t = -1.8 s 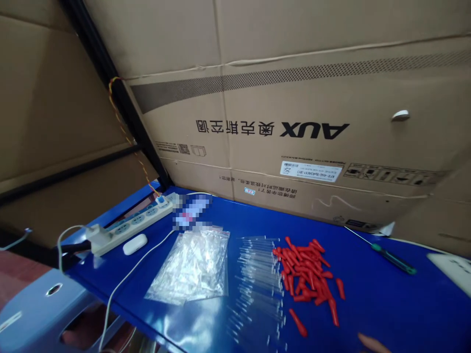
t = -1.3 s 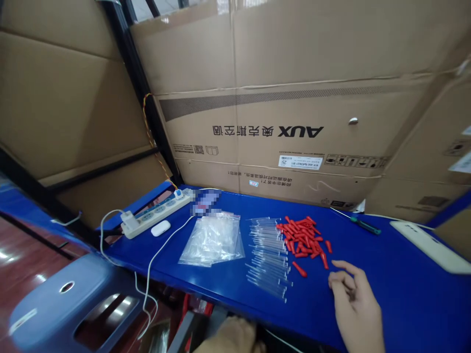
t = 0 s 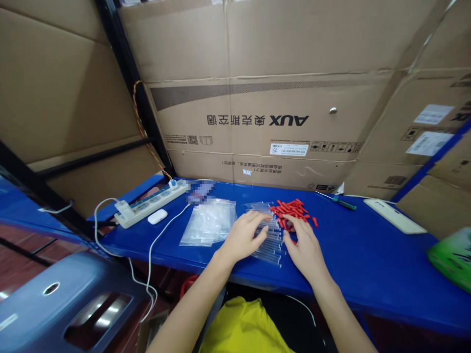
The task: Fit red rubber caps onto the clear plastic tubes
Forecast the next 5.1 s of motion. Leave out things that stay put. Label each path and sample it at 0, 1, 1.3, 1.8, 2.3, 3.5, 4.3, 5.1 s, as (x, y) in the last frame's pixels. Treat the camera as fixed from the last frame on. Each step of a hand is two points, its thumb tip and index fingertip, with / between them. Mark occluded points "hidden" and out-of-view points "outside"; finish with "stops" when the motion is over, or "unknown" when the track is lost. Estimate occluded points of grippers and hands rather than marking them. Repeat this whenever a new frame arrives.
left hand: (267, 228)/(274, 221) (286, 272)/(288, 253) (281, 285)/(279, 269) (280, 274)/(278, 264) (280, 269)/(281, 263) (283, 257)/(280, 255) (281, 266)/(284, 264) (276, 247)/(278, 248)
right hand: (287, 231)/(282, 217) (293, 243)/(287, 235) (295, 245)/(287, 237) (296, 244)/(287, 236) (298, 244)/(287, 235) (298, 243)/(288, 233) (293, 232)/(286, 229) (286, 237)/(282, 235)

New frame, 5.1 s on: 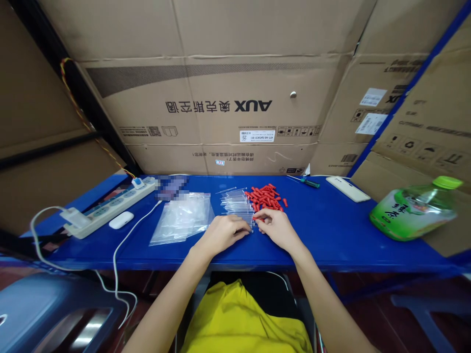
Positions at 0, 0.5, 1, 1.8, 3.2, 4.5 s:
red rubber cap: (259, 220) (260, 218) (261, 215) (254, 215) (249, 215) (260, 213)
left hand: (247, 232)/(249, 233) (245, 229)/(248, 229) (246, 225)/(250, 224) (242, 216)/(244, 214) (243, 219)/(244, 219) (243, 221)/(244, 224)
right hand: (257, 221)/(253, 220) (256, 219)/(255, 216) (259, 217)/(257, 213) (252, 218)/(252, 216) (248, 219)/(248, 218) (262, 209)/(259, 211)

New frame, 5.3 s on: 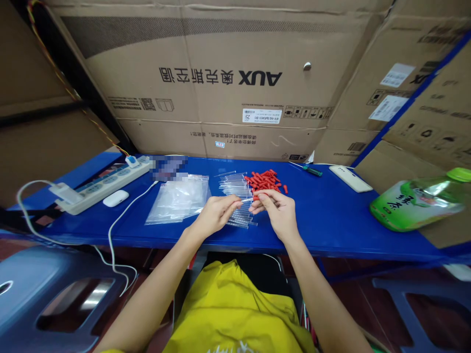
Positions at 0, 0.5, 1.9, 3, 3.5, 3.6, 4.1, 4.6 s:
right hand: (259, 194)/(253, 195) (262, 191)/(256, 190) (260, 206)/(261, 205) stops

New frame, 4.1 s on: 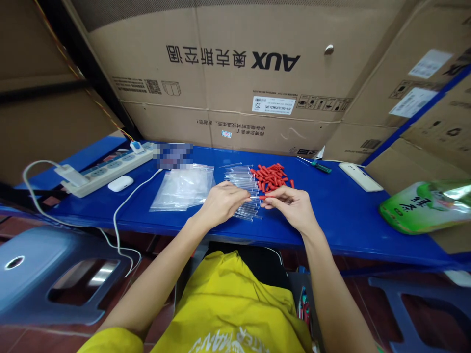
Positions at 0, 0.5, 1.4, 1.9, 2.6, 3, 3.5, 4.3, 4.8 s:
red rubber cap: (264, 197) (264, 198) (259, 194) (262, 198) (259, 199) (258, 201) (264, 196) (245, 229) (250, 217)
clear plastic tube: (251, 197) (251, 197) (251, 194) (254, 200) (253, 200) (252, 203) (252, 197) (235, 222) (241, 213)
left hand: (251, 199)/(247, 203) (251, 200)/(246, 204) (255, 198)/(248, 200) (254, 202)/(249, 204) (252, 204)/(248, 205) (253, 206)/(248, 206) (257, 202)/(255, 194) (234, 220)/(239, 226) (240, 213)/(241, 213)
right hand: (265, 200)/(267, 199) (264, 201)/(266, 200) (262, 197)/(265, 193) (264, 198)/(267, 198) (262, 200)/(264, 200) (260, 202)/(262, 203) (264, 200)/(263, 196) (249, 212)/(250, 213) (254, 206)/(254, 208)

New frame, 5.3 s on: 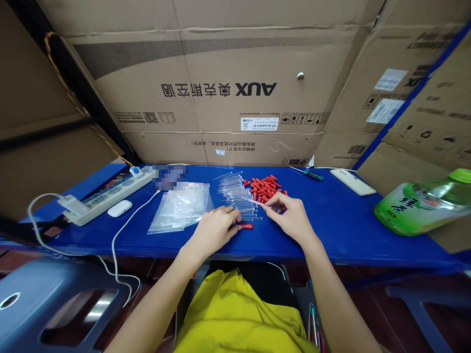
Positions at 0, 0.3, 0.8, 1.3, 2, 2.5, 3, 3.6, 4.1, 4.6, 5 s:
red rubber cap: (286, 192) (286, 192) (286, 192) (287, 196) (254, 205) (252, 204) (255, 206) (261, 208) (260, 209) (259, 210) (261, 213)
clear plastic tube: (252, 201) (250, 208) (248, 205) (251, 208) (243, 204) (243, 205) (244, 205) (250, 207) (250, 210) (250, 210) (252, 213)
left hand: (239, 225)/(238, 223) (252, 217)/(252, 200) (243, 210)/(249, 206) (249, 213)/(251, 215) (242, 210)/(244, 215) (242, 210)/(243, 218) (243, 210)/(243, 218) (247, 213)/(246, 220) (249, 214)/(246, 222) (250, 215)/(246, 223) (250, 217)/(249, 224)
right hand: (264, 206)/(267, 210) (259, 211)/(263, 214) (284, 205)/(288, 202) (287, 202)/(284, 193) (253, 209)/(260, 208) (250, 210)/(256, 207) (251, 210)/(251, 206) (256, 212)/(255, 207) (256, 215)/(256, 209) (255, 214)/(256, 210) (258, 217)/(257, 214)

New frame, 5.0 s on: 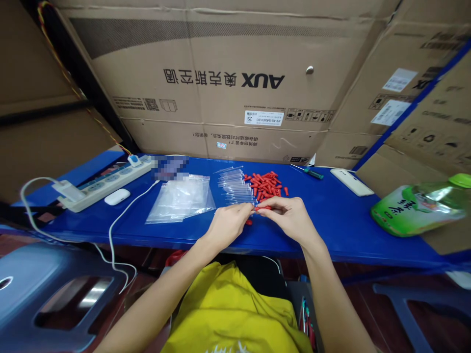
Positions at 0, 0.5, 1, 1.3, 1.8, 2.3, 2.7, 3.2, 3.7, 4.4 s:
left hand: (250, 212)/(249, 218) (254, 213)/(251, 215) (249, 212)/(251, 215) (248, 210)/(251, 215) (249, 210)/(250, 217) (249, 209)/(249, 217) (249, 209)/(249, 216) (252, 207)/(254, 207) (252, 208)/(249, 215) (251, 210)/(250, 218)
right hand: (259, 211)/(258, 208) (261, 211)/(260, 205) (263, 208)/(263, 206) (262, 209)/(263, 208) (261, 207)/(262, 207) (259, 207)/(261, 207) (257, 208)/(260, 208) (264, 204)/(262, 199) (263, 206)/(264, 204) (262, 205)/(263, 206)

